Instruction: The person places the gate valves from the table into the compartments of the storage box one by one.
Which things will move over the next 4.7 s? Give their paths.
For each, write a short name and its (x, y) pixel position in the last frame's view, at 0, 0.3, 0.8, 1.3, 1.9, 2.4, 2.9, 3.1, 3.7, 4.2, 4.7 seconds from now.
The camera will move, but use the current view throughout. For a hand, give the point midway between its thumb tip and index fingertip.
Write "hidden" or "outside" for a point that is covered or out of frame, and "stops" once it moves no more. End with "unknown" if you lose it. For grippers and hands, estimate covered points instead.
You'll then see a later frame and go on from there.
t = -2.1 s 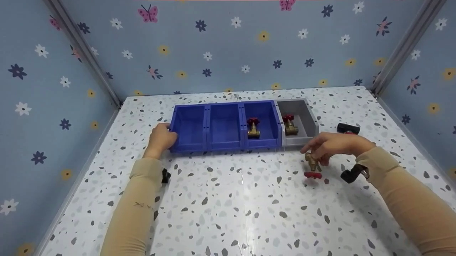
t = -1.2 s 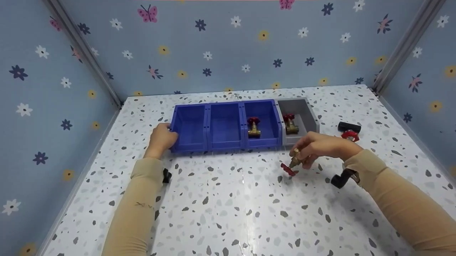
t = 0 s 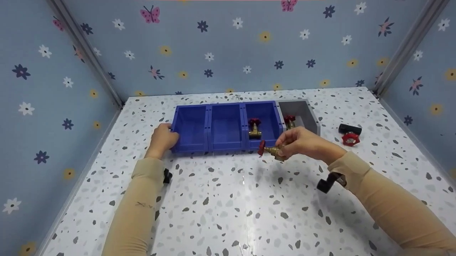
brass gate valve with red handwheel: (272, 151) (266, 142) (261, 135) (255, 127) (246, 125) (240, 124) (236, 121) (234, 119) (230, 117) (227, 116) (223, 117)
right hand: (273, 147) (270, 141) (263, 134) (257, 129) (247, 125) (240, 124) (235, 121) (234, 119) (229, 116) (223, 115) (219, 114)

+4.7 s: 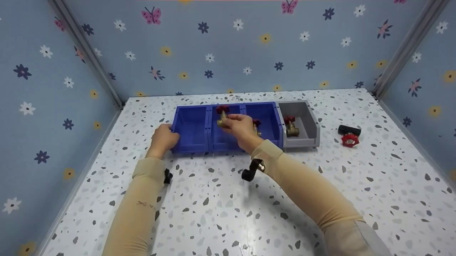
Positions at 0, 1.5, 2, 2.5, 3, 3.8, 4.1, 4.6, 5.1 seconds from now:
brass gate valve with red handwheel: (224, 117) (219, 122) (219, 126) (219, 129) (220, 131) (224, 130) stops
right hand: (220, 115) (216, 120) (219, 125) (219, 124) (219, 119) (216, 118) (220, 112) (225, 109) (235, 107)

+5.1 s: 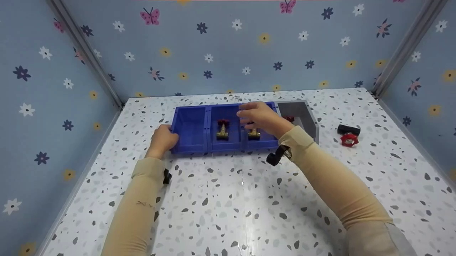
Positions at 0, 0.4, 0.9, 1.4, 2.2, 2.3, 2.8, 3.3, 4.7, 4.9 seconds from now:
right hand: (233, 107) (244, 107) (254, 103) (270, 100) (292, 97) (295, 96) (308, 96) (321, 100) (346, 121) (346, 123)

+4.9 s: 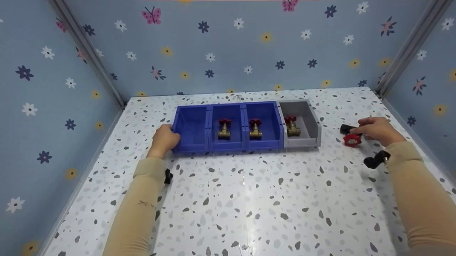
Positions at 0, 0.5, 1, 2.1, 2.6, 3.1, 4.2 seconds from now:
black gate valve with red handwheel: (351, 134) (351, 135) (352, 139) (352, 142) (348, 143) (344, 141) (327, 132)
right hand: (349, 122) (346, 125) (346, 130) (343, 134) (340, 133) (335, 133) (321, 122)

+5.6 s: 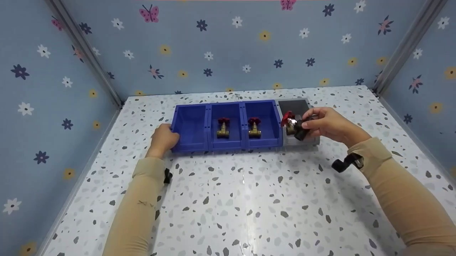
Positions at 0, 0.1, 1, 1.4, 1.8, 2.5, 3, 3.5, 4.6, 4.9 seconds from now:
black gate valve with red handwheel: (296, 126) (294, 125) (278, 120) (271, 120) (262, 119) (249, 121) (237, 122) (225, 123) (205, 122) (198, 122)
right hand: (299, 120) (298, 120) (280, 117) (274, 117) (265, 116) (251, 119) (238, 121) (226, 123) (204, 120) (198, 121)

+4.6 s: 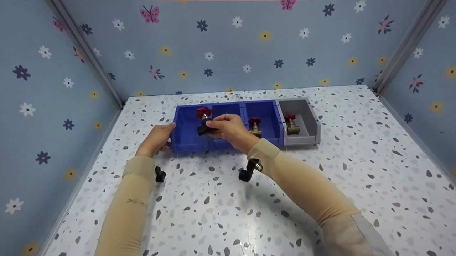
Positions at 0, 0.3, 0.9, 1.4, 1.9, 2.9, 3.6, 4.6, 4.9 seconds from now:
black gate valve with red handwheel: (205, 122) (199, 122) (194, 124) (190, 127) (188, 129) (185, 130) (185, 134) (188, 137) (194, 136)
right hand: (204, 120) (199, 121) (194, 122) (189, 125) (185, 128) (184, 124) (180, 128) (182, 122) (187, 118)

